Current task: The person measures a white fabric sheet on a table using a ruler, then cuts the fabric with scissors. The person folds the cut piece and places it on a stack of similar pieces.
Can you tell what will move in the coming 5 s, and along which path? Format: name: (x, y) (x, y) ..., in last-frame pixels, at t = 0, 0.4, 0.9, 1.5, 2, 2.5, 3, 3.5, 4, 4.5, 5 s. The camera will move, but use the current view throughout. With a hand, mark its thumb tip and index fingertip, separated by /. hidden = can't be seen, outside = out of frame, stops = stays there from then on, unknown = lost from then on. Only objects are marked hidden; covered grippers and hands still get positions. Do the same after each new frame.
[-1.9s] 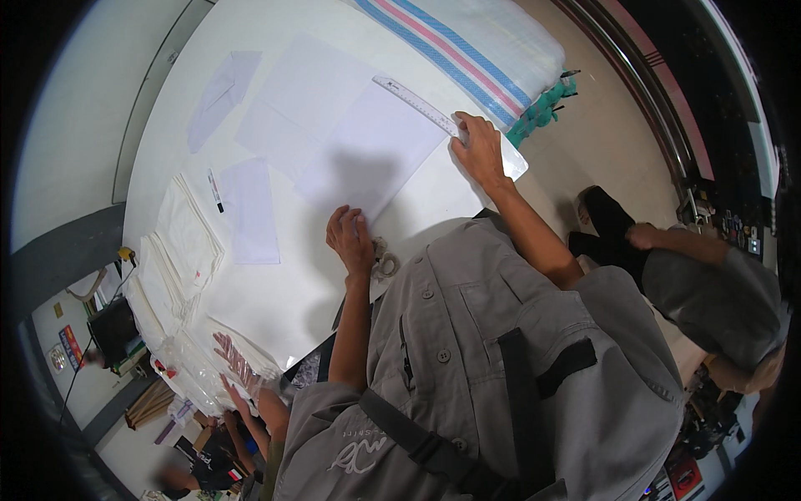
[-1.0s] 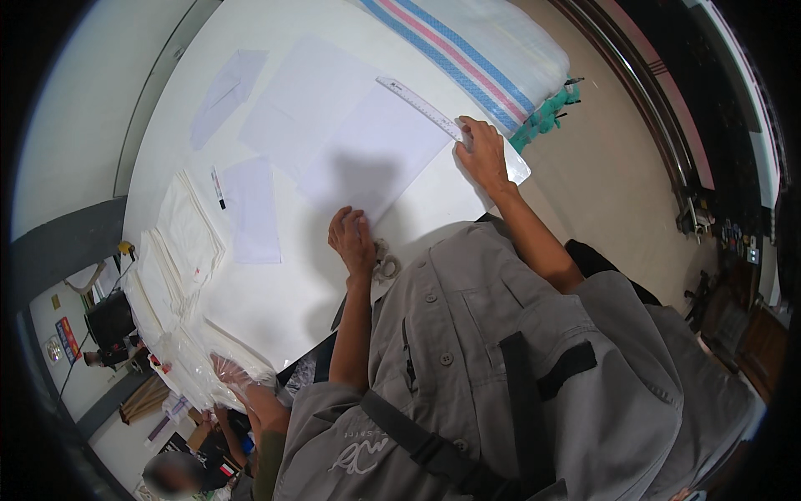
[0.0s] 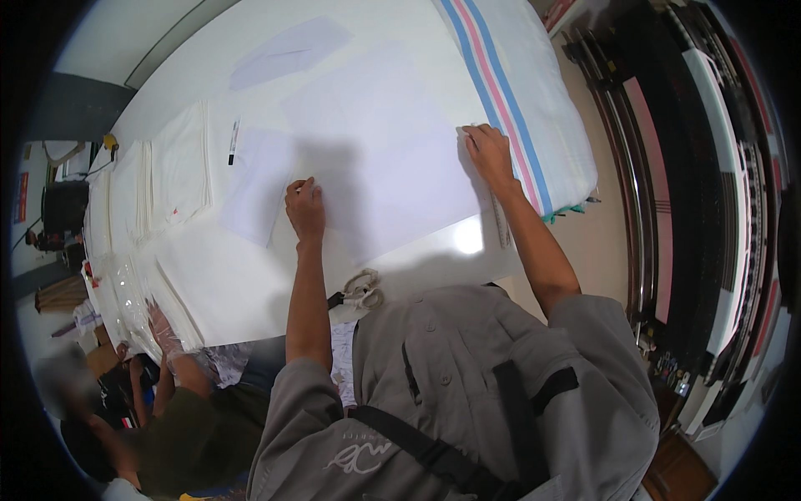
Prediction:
clear plastic ruler: (497, 210) (497, 210) (497, 210) (497, 210) (487, 173) (487, 173) (472, 160) (465, 164) (462, 168) (467, 160) (454, 176)
left hand: (315, 190)/(312, 181) (318, 195)/(315, 192) (314, 193)/(312, 192) (316, 190)/(308, 178) (390, 207)/(373, 183) (420, 224)/(411, 197) (430, 233)/(423, 205) unknown
right hand: (468, 141)/(465, 132) (457, 132)/(455, 127) (457, 129)/(458, 124) (464, 122)/(462, 116) (502, 226)/(511, 211) (497, 227)/(506, 217) (497, 214)/(498, 208) (490, 215)/(495, 200) (481, 221)/(490, 203) (483, 216)/(486, 202) (473, 224)/(484, 210)

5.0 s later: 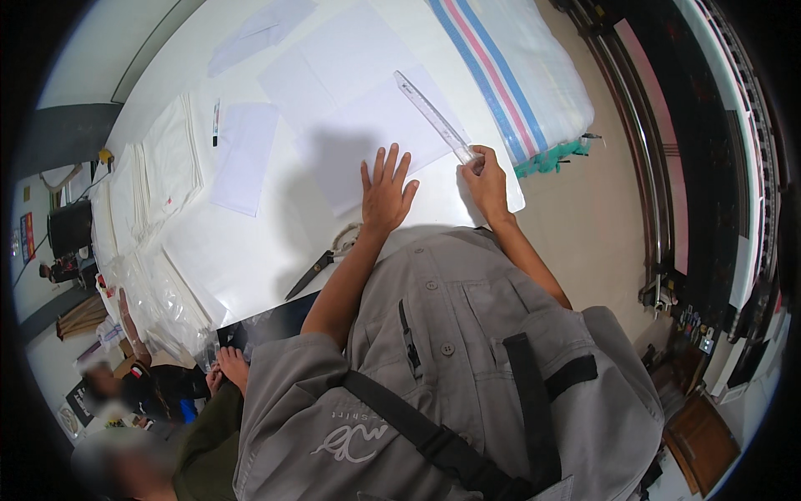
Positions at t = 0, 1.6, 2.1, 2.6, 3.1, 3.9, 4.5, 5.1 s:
clear plastic ruler: (436, 119) (442, 116) (443, 116) (443, 117) (444, 116) (374, 155) stops
right hand: (463, 166)/(474, 153) (466, 173)/(473, 160) (465, 173)/(474, 159) (465, 172)/(474, 159) (467, 171)/(476, 158) (402, 205)/(412, 190) (394, 211)/(403, 194) (392, 211)/(403, 195)

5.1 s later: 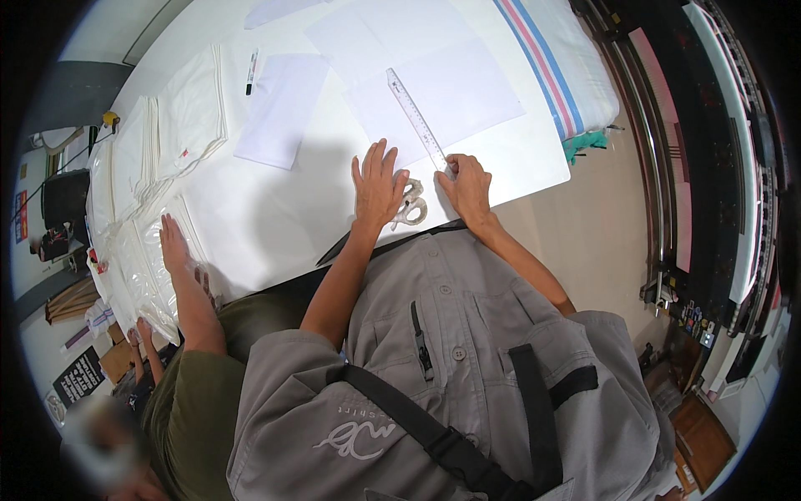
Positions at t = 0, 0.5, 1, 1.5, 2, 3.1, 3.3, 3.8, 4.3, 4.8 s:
clear plastic ruler: (417, 120) (421, 124) (439, 127) (440, 125) (474, 50) (475, 124) stops
left hand: (404, 173)/(392, 151) (404, 173)/(392, 151) (401, 174)/(386, 152) (379, 117)/(370, 99) (358, 99)/(349, 92) (345, 108)/(334, 102) stops
right hand: (439, 176)/(451, 161) (446, 177)/(456, 161) (490, 170)/(496, 154) (490, 154)/(492, 137) (525, 90)/(525, 73) (520, 102)/(512, 89) (493, 62)/(489, 55) (473, 46)/(474, 45) (479, 41)/(481, 38) (479, 37)/(477, 33)

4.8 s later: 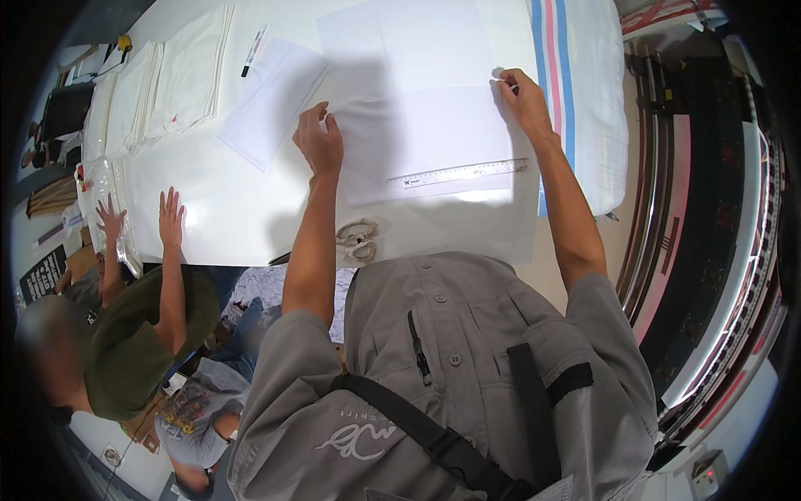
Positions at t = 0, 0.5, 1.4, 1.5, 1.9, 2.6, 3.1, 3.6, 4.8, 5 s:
left hand: (330, 116)/(328, 105) (372, 110)/(374, 98) (361, 182)/(360, 167) (370, 191)/(368, 174) (383, 197)/(383, 181) (403, 199)/(395, 178) (401, 198)/(396, 178) (401, 199)/(397, 178) (334, 232)/(320, 218) (339, 237)/(324, 226)
right hand: (502, 83)/(503, 76) (533, 136)/(530, 126) (532, 178)/(533, 179) (530, 182)/(530, 183) (526, 167)/(528, 170) (535, 171)/(538, 166) (536, 170)/(537, 165) (537, 169)/(540, 163) (534, 161)/(540, 156) (474, 178)/(476, 174)

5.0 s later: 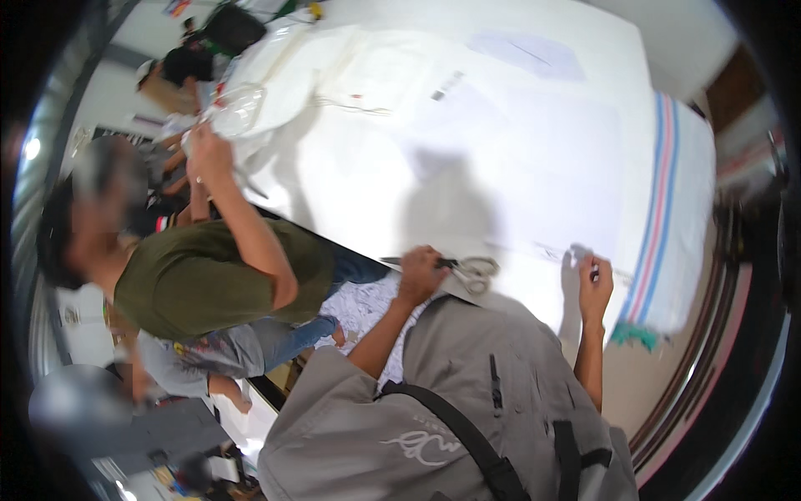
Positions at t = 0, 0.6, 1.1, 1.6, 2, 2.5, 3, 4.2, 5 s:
large scissors with white wrapped handles: (444, 264) (439, 269) (461, 276) (527, 343) (513, 326) (514, 309) (514, 300) (518, 288) (522, 275)
left hand: (447, 272)/(438, 256) (450, 266)/(449, 265) (473, 259)/(464, 258) (505, 240)/(509, 218) (512, 265)/(512, 229) unknown
right hand: (585, 260)/(587, 258) (465, 287)/(462, 268) (477, 299)/(479, 275) (501, 366)/(517, 359) (489, 348)/(503, 343) (492, 329)/(505, 328) (492, 320)/(506, 321) (498, 306)/(512, 309) (504, 291)/(515, 300)

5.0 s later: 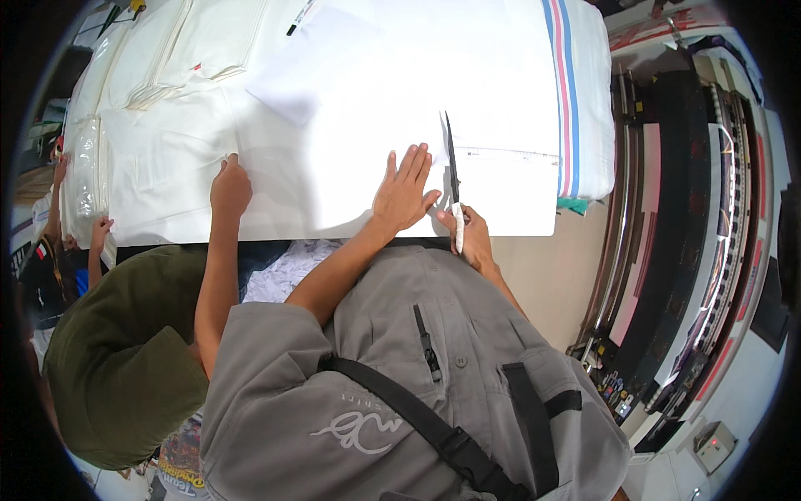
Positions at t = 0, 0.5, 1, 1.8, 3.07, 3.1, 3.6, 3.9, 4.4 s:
large scissors with white wrapped handles: (454, 188) (453, 174) (454, 161) (456, 139) (524, 147) (536, 149) (576, 116) (569, 107) (554, 100)
left hand: (438, 192)/(427, 155) (435, 193)/(428, 156) (436, 193)/(428, 156) (440, 196)/(428, 158) (446, 172)/(431, 144) (451, 168)/(436, 141) (511, 118)/(489, 93) (511, 118)/(473, 97) unknown
right hand: (438, 211)/(448, 215) (436, 201)/(448, 202) (440, 184)/(451, 189) (439, 158)/(452, 170) (537, 176)/(536, 179) (548, 178)/(546, 179) (597, 143)/(590, 129) (599, 130)/(587, 114) (582, 120)/(568, 98)

